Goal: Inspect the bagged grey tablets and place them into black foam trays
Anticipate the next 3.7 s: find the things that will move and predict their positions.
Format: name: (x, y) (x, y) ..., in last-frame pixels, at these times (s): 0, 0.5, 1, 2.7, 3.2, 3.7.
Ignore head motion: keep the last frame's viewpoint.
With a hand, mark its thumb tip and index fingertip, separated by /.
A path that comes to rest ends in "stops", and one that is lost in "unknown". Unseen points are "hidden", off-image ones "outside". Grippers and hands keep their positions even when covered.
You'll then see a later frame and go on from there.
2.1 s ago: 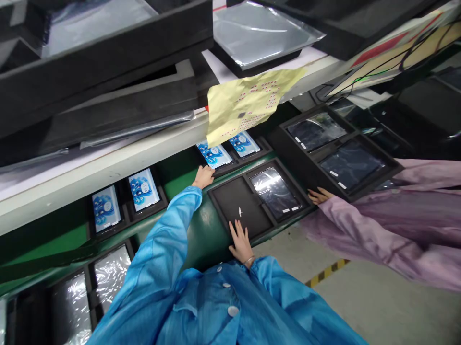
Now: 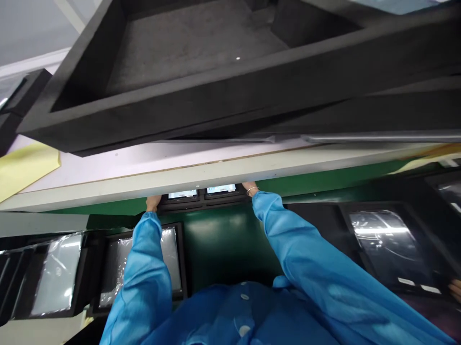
black foam tray: (202, 196) (212, 192) (239, 220) (230, 341) stops
bagged grey tablet: (182, 195) (182, 195) (182, 195) outside outside outside
bagged grey tablet: (221, 189) (221, 189) (221, 189) hidden hidden outside
left hand: (164, 191)/(159, 189) (170, 183)/(169, 183) (185, 236)/(184, 230) outside/(247, 306) outside/(270, 328) outside/(247, 306)

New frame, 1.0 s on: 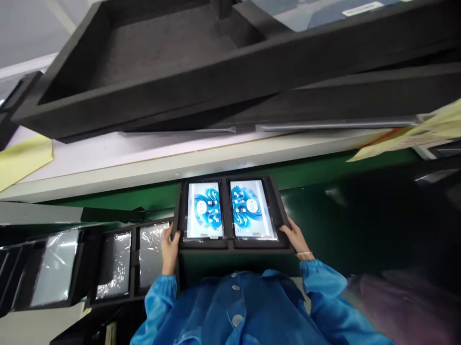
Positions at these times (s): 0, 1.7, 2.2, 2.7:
black foam tray: (228, 213) (202, 305) stops
bagged grey tablet: (204, 210) (240, 289) (240, 302) (232, 294)
bagged grey tablet: (251, 209) hidden hidden (317, 305)
left hand: (177, 229)/(177, 224) (231, 314)/(221, 279) outside/(236, 293) outside/(219, 277)

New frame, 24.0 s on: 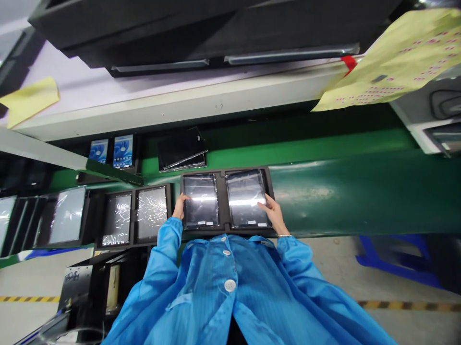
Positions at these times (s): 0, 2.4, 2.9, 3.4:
bagged grey tablet: (247, 199) (351, 193) stops
stack of dark bagged tablets: (181, 149) (205, 158) (213, 161) (217, 197)

